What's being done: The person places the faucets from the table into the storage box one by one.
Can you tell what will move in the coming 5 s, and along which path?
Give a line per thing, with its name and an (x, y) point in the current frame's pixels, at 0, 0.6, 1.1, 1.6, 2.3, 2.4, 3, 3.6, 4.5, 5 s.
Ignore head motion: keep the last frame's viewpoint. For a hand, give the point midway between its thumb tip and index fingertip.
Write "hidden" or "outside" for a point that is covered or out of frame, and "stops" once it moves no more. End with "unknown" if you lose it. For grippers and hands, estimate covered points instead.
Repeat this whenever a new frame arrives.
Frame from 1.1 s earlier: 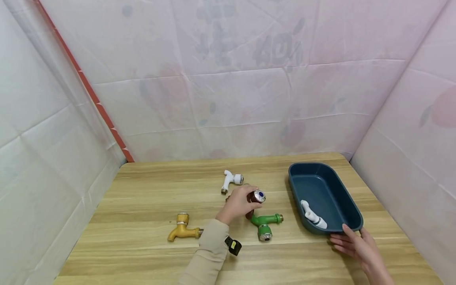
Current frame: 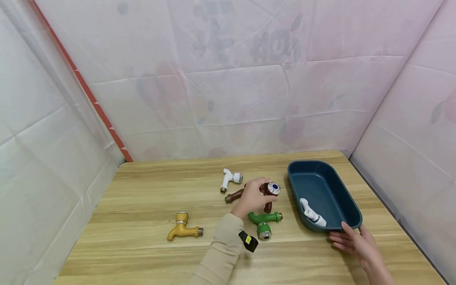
dark brown faucet: (269, 195) (275, 191) (280, 190) (285, 189) (295, 184) (297, 182) (303, 175) (300, 177) (302, 187) (311, 196)
left hand: (284, 191) (290, 188) (296, 188) (300, 187) (310, 182) (312, 180) (317, 173) (312, 175) (310, 181) (304, 183)

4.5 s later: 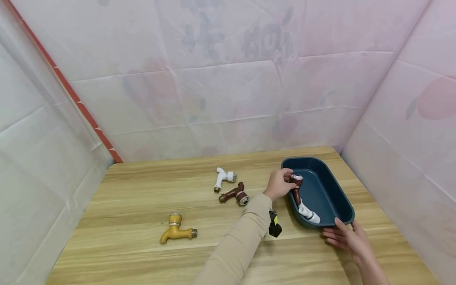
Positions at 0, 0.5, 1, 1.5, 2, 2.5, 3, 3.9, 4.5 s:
dark brown faucet: (296, 185) (305, 194) stops
left hand: (304, 179) (298, 181) (293, 184) (291, 184) (286, 191) (279, 200) (272, 206) (261, 211) (253, 214)

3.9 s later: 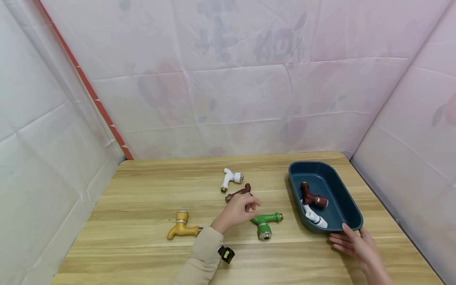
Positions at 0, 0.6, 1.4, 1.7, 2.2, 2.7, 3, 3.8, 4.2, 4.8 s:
left hand: (268, 212) (259, 215) (246, 220) (239, 220) (224, 219) (209, 218) (203, 218) (191, 212) (190, 216) (191, 218)

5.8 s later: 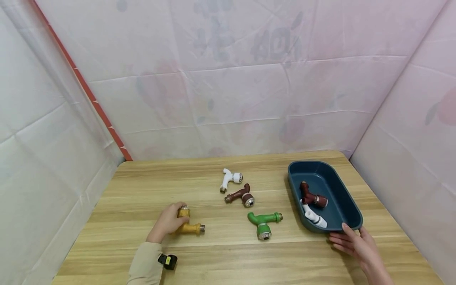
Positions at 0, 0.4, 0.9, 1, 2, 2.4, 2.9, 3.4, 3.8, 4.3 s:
yellow faucet: (185, 224) (186, 218) (189, 213) (190, 212) (202, 203) (208, 200) (215, 197) (222, 193) (227, 191) (233, 188)
left hand: (193, 214) (194, 209) (198, 204) (199, 202) (212, 193) (217, 189) (223, 186) (230, 184) (234, 182) (240, 176)

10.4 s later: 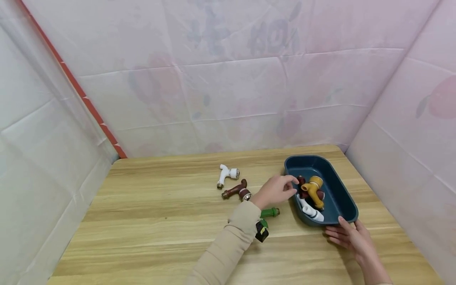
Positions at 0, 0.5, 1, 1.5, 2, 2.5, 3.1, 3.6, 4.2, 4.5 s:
left hand: (307, 189) (297, 194) (288, 197) (281, 204) (272, 214) (273, 220) (275, 223) stops

